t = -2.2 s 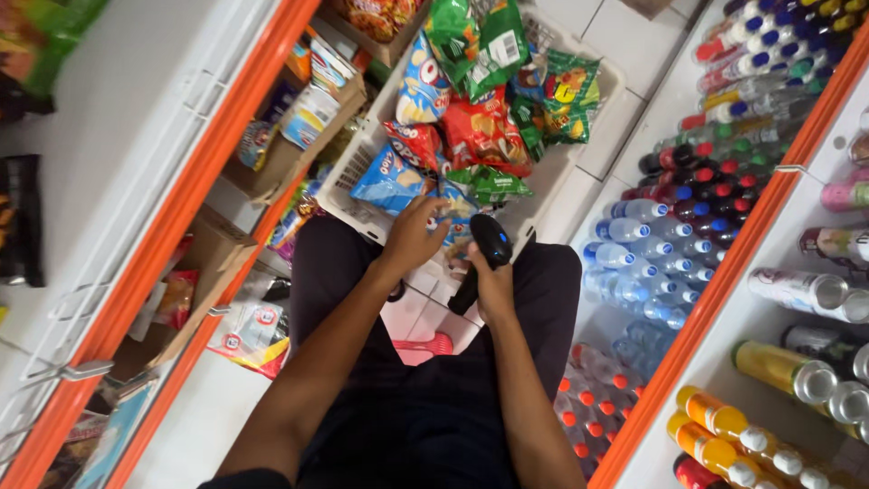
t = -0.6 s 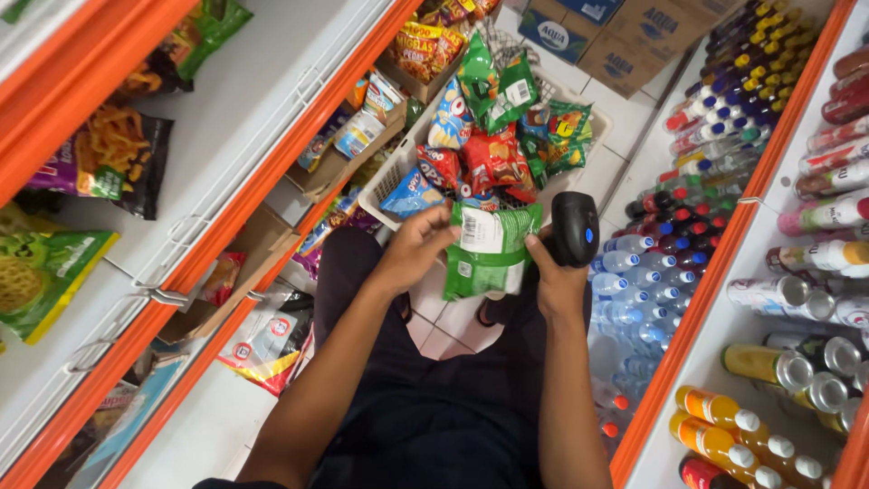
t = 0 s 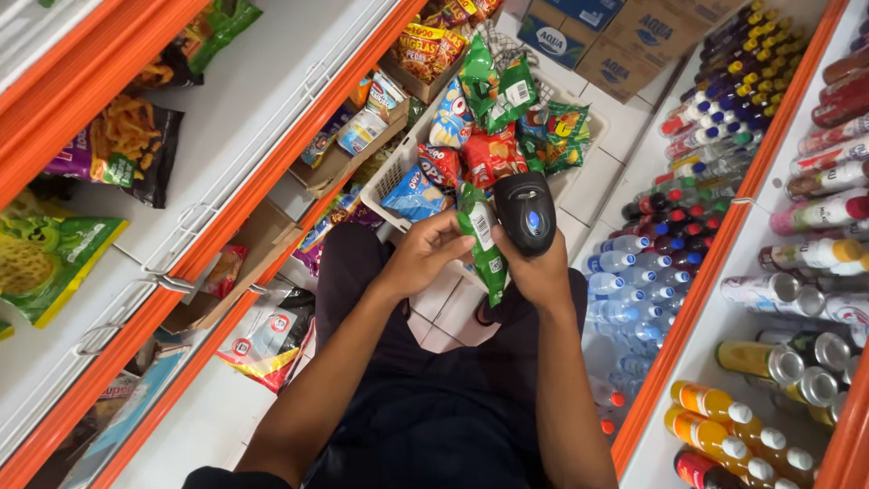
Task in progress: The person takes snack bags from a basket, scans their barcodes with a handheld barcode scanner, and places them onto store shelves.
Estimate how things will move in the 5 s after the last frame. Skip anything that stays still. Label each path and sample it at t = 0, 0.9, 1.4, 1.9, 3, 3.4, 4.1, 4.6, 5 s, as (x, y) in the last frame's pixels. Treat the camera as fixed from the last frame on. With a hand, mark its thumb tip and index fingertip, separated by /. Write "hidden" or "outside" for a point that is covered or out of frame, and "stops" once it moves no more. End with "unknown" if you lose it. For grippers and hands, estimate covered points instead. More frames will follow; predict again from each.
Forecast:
black handheld barcode scanner: (525, 215) (509, 258) (497, 265) (560, 228) outside outside outside (468, 211) (490, 220)
green Zakzaku snack bag: (482, 242) (470, 191) (469, 191) (472, 206) outside outside outside hidden hidden
left hand: (472, 242)/(477, 236) (460, 222)/(462, 225) (461, 230)/(463, 228) (442, 251)/(451, 241) (302, 106)/outside (167, 3)/outside (199, 29)/(185, 1) (433, 200)/(435, 194) (459, 128)/(443, 82)
right hand: (495, 230)/(502, 209) (486, 275)/(485, 273) (475, 283)/(472, 283) (533, 237)/(541, 224) (399, 19)/outside outside outside (450, 217)/(456, 206) (475, 226)/(479, 213)

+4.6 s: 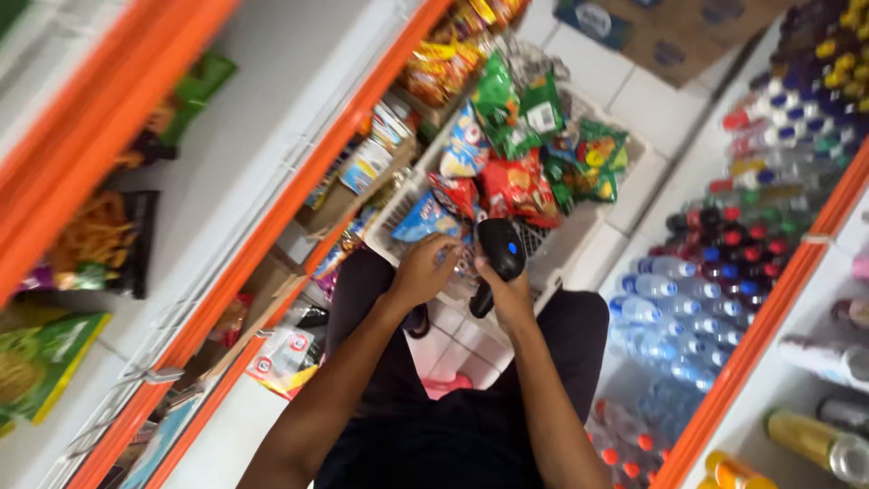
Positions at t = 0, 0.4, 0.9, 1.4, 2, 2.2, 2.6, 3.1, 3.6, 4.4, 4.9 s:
black handheld barcode scanner: (498, 253) (523, 257) (547, 251) (574, 271) (571, 304) (576, 313) (587, 315) (604, 316) (495, 354) (587, 315) (505, 304)
green Maxi Corn snack bag: (494, 92) (494, 92) (494, 138) (518, 236) (500, 262) (508, 270) (514, 288) (509, 280) (499, 270) (510, 277) (408, 281)
left hand: (460, 249)/(461, 241) (489, 160)/(472, 110) (466, 168)/(454, 151) (494, 250)/(481, 219) (490, 293)/(488, 267) (484, 298)/(486, 270) (485, 326)/(488, 275) (490, 335)/(494, 293) (487, 329)/(492, 286) (472, 351)/(462, 300) (393, 337)/(389, 283)
right hand: (478, 261)/(485, 245) (506, 265)/(512, 248) (525, 255)/(528, 243) (528, 270)/(557, 247) (535, 307)/(542, 297) (537, 315)/(550, 301) (542, 318)/(560, 307) (565, 316)/(576, 308) (466, 373)/(473, 366) (523, 327)/(560, 293) (469, 318)/(478, 284)

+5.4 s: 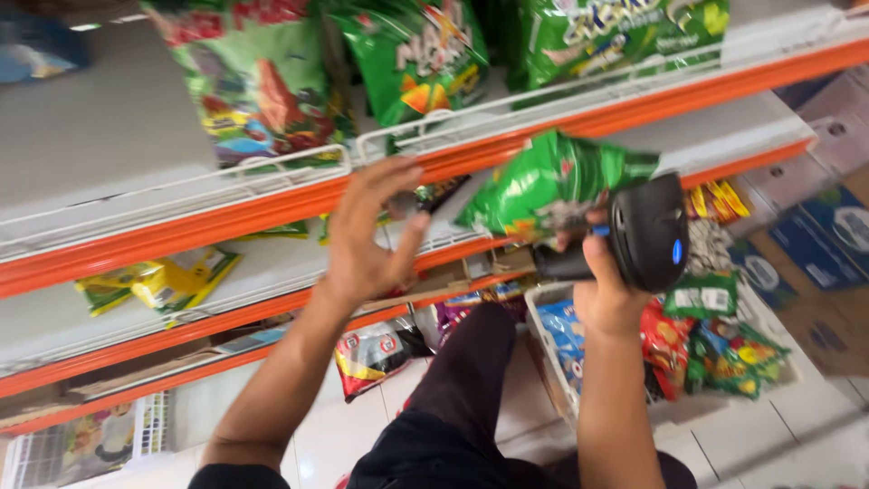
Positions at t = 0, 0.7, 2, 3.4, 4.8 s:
black handheld barcode scanner: (644, 234) (473, 44) (452, 122) (649, 416) (668, 409)
green Maxi Corn snack bag: (557, 185) (366, 39) (398, 93) stops
blue Oops cassava chips bag: (651, 284) (651, 284) (651, 284) (637, 299) (611, 366)
left hand: (429, 220)/(412, 160) (356, 124)/(334, 99) (383, 159)/(357, 141) (641, 324)/(628, 281) (611, 363)/(611, 350)
right hand: (589, 243)/(606, 213) (433, 86)/(450, 46) (424, 150)/(447, 90) (635, 407)/(632, 403) (632, 392)/(647, 395)

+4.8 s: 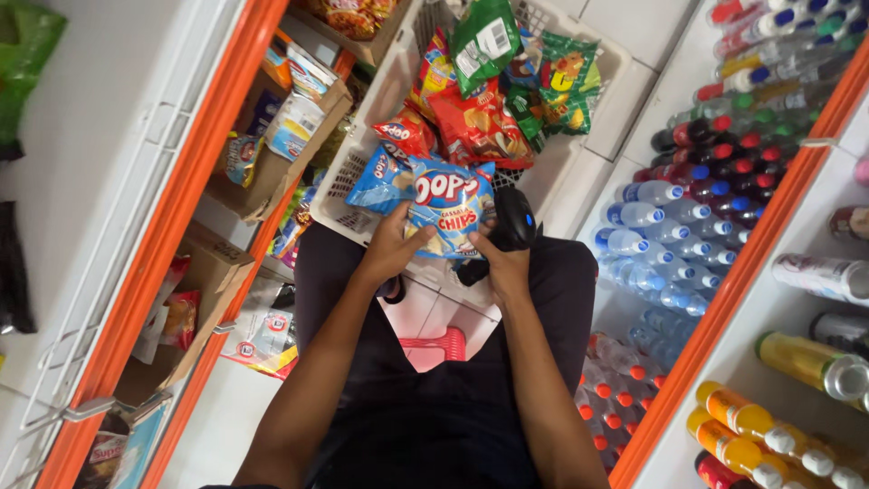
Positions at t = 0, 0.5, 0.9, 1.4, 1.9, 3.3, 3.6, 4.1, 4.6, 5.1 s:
black handheld barcode scanner: (511, 223) (510, 216) (501, 199) (540, 169) (559, 264) (377, 407) outside outside hidden outside
blue Oops cassava chips bag: (449, 206) (447, 199) (452, 170) (469, 144) (461, 244) (307, 382) outside outside outside outside
left hand: (434, 228)/(429, 207) (432, 221)/(429, 198) (462, 207)/(434, 158) (452, 184)/(454, 163) (439, 335)/(442, 276) outside/(261, 481) outside outside unknown
right hand: (471, 236)/(488, 222) (466, 230)/(486, 211) (474, 205)/(475, 192) (502, 193)/(519, 160) (511, 279)/(514, 265) (329, 459)/(331, 369) outside outside unknown

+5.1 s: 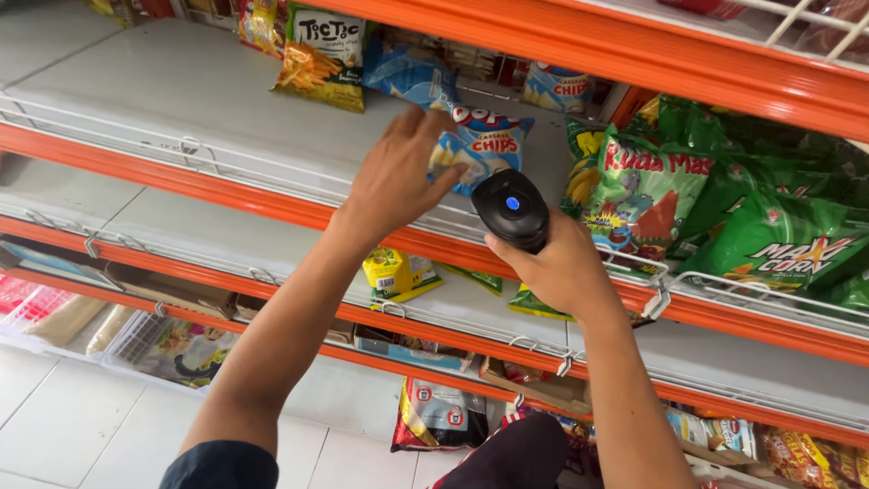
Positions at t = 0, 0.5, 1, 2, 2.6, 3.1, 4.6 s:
black handheld barcode scanner: (512, 212) (515, 234) outside outside outside outside outside
left hand: (464, 165)/(451, 117) (467, 197)/(464, 184) (685, 464)/(684, 458) outside outside outside outside
right hand: (488, 240)/(506, 228) (481, 255)/(502, 220) outside/(689, 476) outside outside outside outside

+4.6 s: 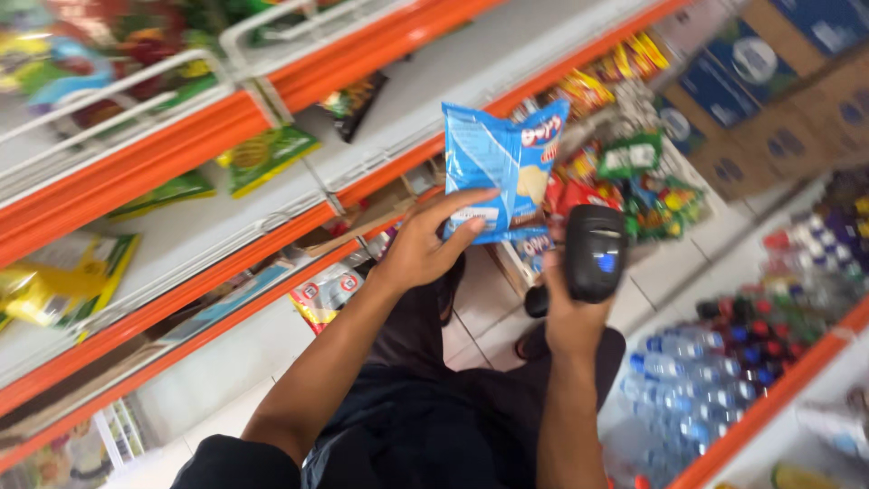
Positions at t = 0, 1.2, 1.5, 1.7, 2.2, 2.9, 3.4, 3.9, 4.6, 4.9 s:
black handheld barcode scanner: (592, 254) outside outside outside outside (486, 257) (601, 307) (609, 308) (634, 312) (554, 341)
blue Oops cassava chips bag: (500, 166) outside outside outside outside hidden hidden hidden hidden hidden
blue Oops cassava chips bag: (534, 250) (534, 250) (534, 250) (534, 250) (534, 250) (534, 250) (551, 263) (560, 257) (577, 255) (580, 276)
left hand: (483, 222)/(493, 192) outside outside outside outside (453, 257)/(454, 250) (546, 256)/(537, 230) (549, 238)/(543, 233) (555, 258)/(546, 228) (549, 270)/(556, 237)
right hand: (539, 258)/(562, 242) outside outside outside outside (462, 274)/(471, 261) (595, 298)/(586, 293) (596, 298)/(595, 293) (594, 295)/(618, 297) (605, 318)/(583, 301)

